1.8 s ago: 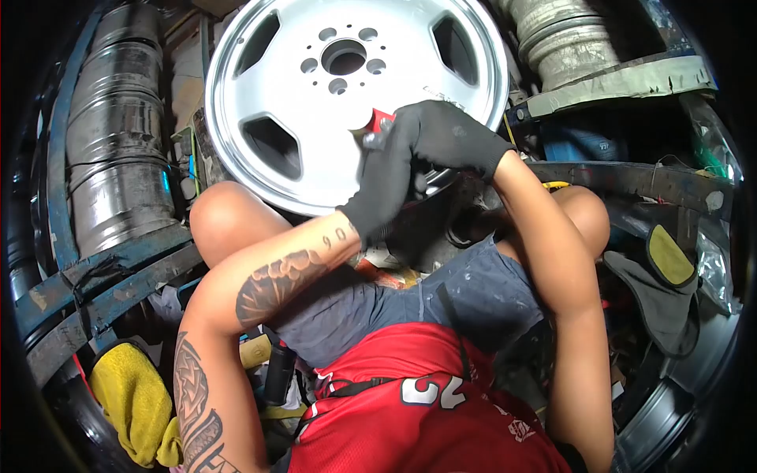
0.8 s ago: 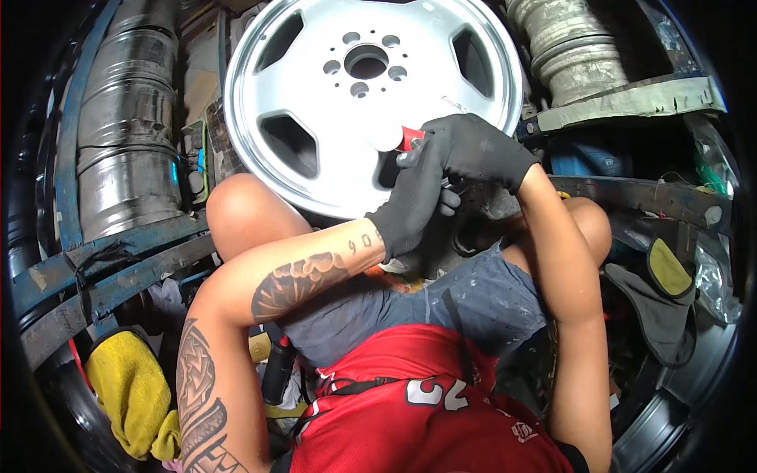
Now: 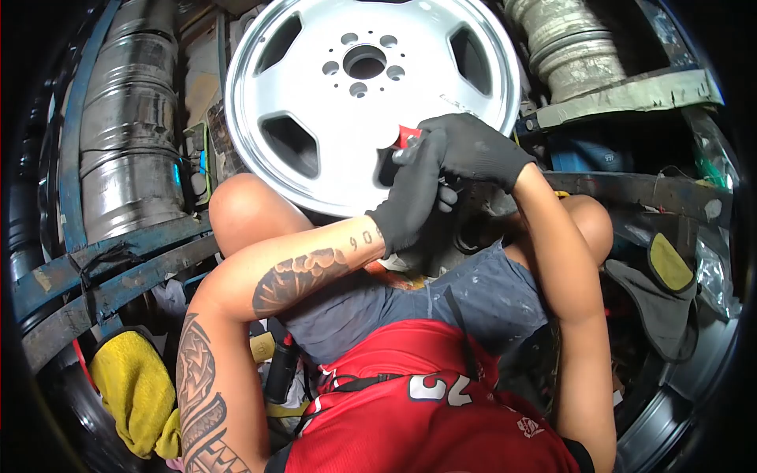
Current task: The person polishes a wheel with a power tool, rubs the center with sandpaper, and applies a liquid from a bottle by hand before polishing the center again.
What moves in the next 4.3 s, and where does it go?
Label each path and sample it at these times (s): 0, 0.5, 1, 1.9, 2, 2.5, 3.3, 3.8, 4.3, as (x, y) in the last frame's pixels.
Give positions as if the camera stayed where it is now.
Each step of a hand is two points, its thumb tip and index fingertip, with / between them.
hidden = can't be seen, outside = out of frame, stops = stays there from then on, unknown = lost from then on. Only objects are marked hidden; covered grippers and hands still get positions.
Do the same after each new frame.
red mini power polisher: (406, 137) (411, 128) (427, 119) (417, 118) (405, 127) (416, 121) (406, 109) (403, 109) (385, 122)
left hand: (439, 129)/(456, 166) (440, 125)/(456, 152) (454, 116)/(471, 145) (444, 112)/(461, 151) (438, 117)/(457, 150) (448, 122)/(464, 148) (437, 105)/(470, 133) (443, 108)/(464, 124) (428, 116)/(450, 133)
right hand: (427, 154)/(426, 144) (429, 154)/(425, 140) (447, 146)/(445, 134) (434, 146)/(433, 136) (424, 148)/(424, 136) (437, 143)/(437, 134) (427, 130)/(413, 83) (424, 127)/(407, 86) (404, 141)/(388, 108)

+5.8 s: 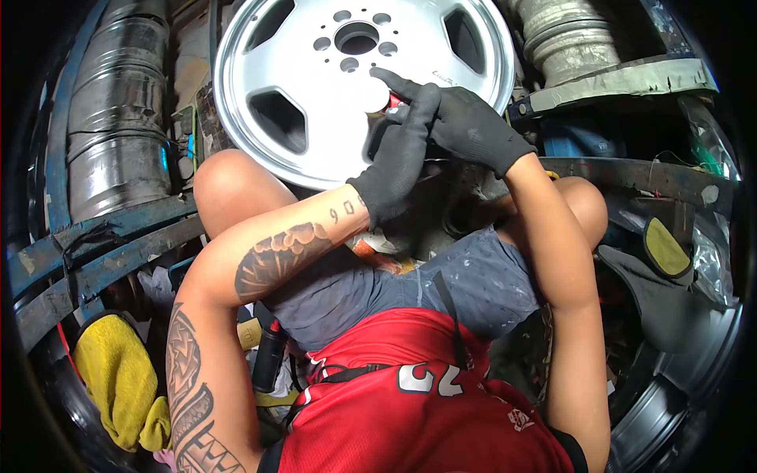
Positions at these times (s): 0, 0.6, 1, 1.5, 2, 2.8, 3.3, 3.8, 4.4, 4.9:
red mini power polisher: (386, 102) (380, 102) (408, 85) (377, 103) (401, 85) (390, 71) (401, 94) (381, 99) (383, 102) (386, 90)
left hand: (430, 88)/(447, 109) (422, 91)/(441, 110) (443, 83)/(464, 129) (419, 96)/(442, 122) (451, 92)/(471, 125) (438, 83)/(456, 104) (463, 109)/(471, 124) (440, 107)/(449, 112) (442, 109)/(449, 123) (441, 100)/(448, 116)
right hand: (425, 118)/(423, 108) (416, 114)/(416, 111) (423, 106)/(413, 82) (408, 121)/(396, 109) (420, 105)/(402, 86) (399, 88)/(391, 61) (410, 106)/(391, 77) (396, 119)/(376, 79) (397, 119)/(379, 83) (397, 113)/(386, 79)

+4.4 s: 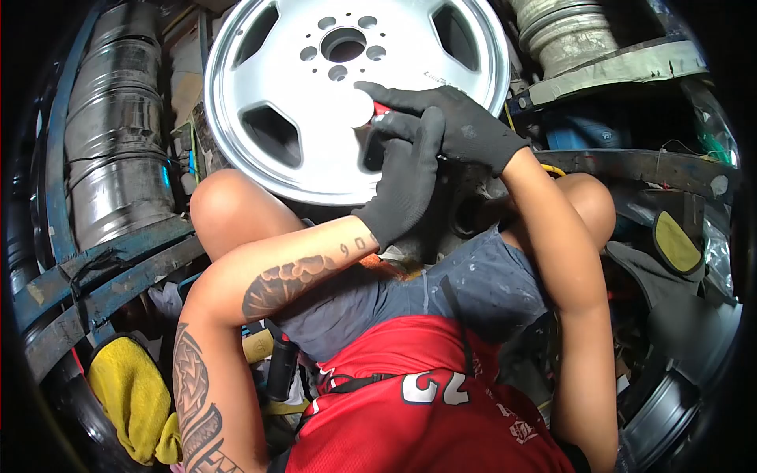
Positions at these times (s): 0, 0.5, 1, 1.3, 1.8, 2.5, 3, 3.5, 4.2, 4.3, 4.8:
red mini power polisher: (371, 111) (378, 98) (395, 85) (382, 99) (363, 104) (404, 45) (443, 42) (420, 70) (374, 108) (383, 87) (402, 59)
left hand: (433, 113)/(443, 126) (431, 104)/(442, 119) (438, 93)/(466, 124) (435, 106)/(463, 132) (430, 114)/(451, 136) (437, 160)/(392, 101) (407, 173)/(379, 110) (460, 218)/(466, 167) (443, 236)/(455, 212) (444, 231)/(458, 208) (442, 237)/(458, 215)
right hand: (387, 127)/(366, 91) (386, 121)/(373, 86) (399, 100)/(383, 74) (396, 122)/(376, 85) (384, 126)/(367, 99) (423, 72)/(447, 85) (443, 75)/(460, 68) (417, 107)/(438, 85) (376, 134)/(391, 118) (381, 127)/(403, 102) (420, 94)/(399, 86)

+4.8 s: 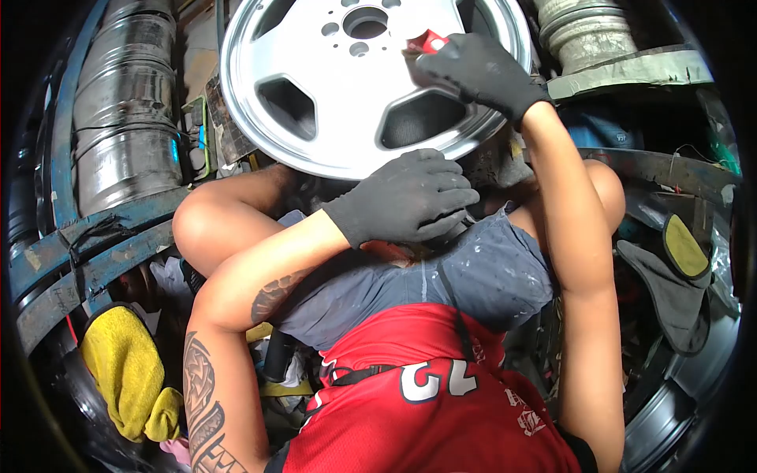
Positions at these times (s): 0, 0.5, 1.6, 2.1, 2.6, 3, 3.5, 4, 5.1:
red mini power polisher: (423, 43) (405, 91) (434, 73) (674, 191) (452, 329) (466, 306) stops
left hand: (457, 217)/(474, 197) (452, 212)/(466, 191) (465, 233)/(469, 217) (470, 243)/(461, 226) (411, 201)/(406, 188) (326, 111)/(310, 110) (298, 35)/(311, 44) outside (363, 111)/(339, 70)
right hand: (441, 75)/(421, 65) (408, 111)/(416, 98) (417, 98)/(444, 81) (639, 200)/(689, 161) (461, 368)/(469, 332) (471, 63)/(475, 46) (434, 27)/(452, 39) (366, 119)/(373, 123) (404, 25)/outside

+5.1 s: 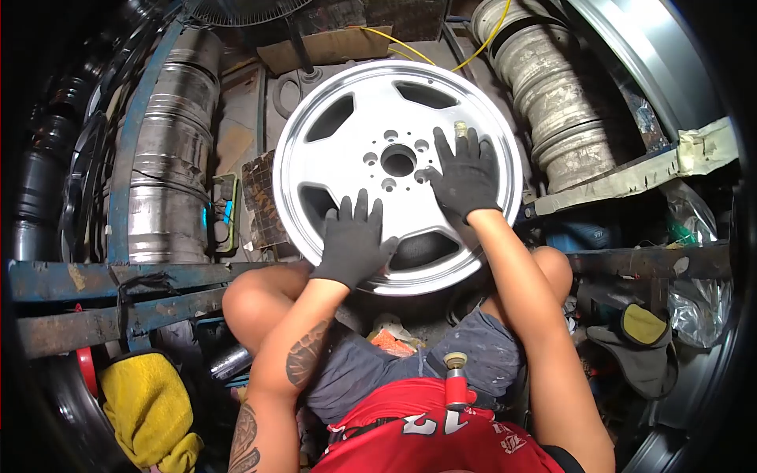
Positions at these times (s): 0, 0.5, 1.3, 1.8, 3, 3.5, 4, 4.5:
tan-backed gray sandpaper sheet: hidden hidden (253, 397) (253, 398) hidden (272, 389) stops
left hand: (391, 239)/(375, 200) (357, 189)/(343, 156) (291, 366)/(290, 362) (257, 389)/(251, 385) (277, 424)/(269, 415) (259, 417)/(254, 414) (260, 422)/(254, 420) (259, 418)/(251, 415)
right hand: (428, 168)/(441, 129) (415, 208)/(408, 172) (402, 248)/(389, 212) (412, 228)/(398, 190) (416, 223)/(399, 190) stops

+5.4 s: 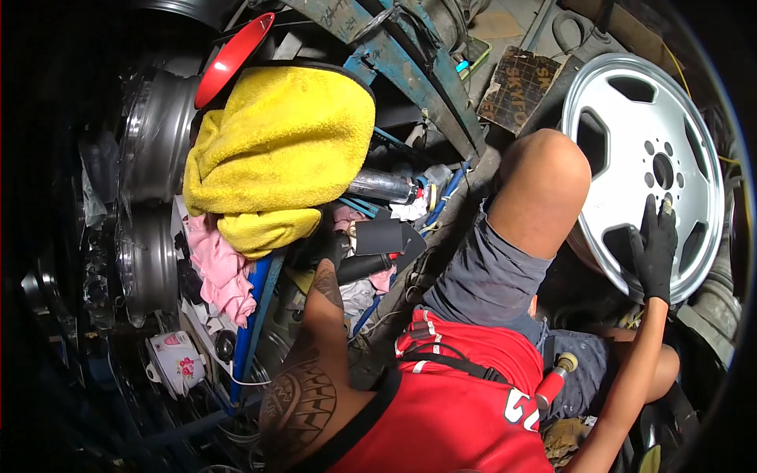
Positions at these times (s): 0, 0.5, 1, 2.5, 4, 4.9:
small dark sandpaper piece: hidden hidden hidden hidden (667, 248) (653, 198)
left hand: (343, 240)/(341, 238) (336, 246)/(334, 245) (332, 234)/(330, 234) (449, 253)/(445, 247) (717, 134)/(707, 132) (679, 128)/(667, 117)
right hand: (642, 231)/(655, 197) (642, 231)/(654, 195) (641, 230)/(654, 195) (639, 236)/(655, 203) (668, 263)/(670, 260) (646, 215)/(655, 204)

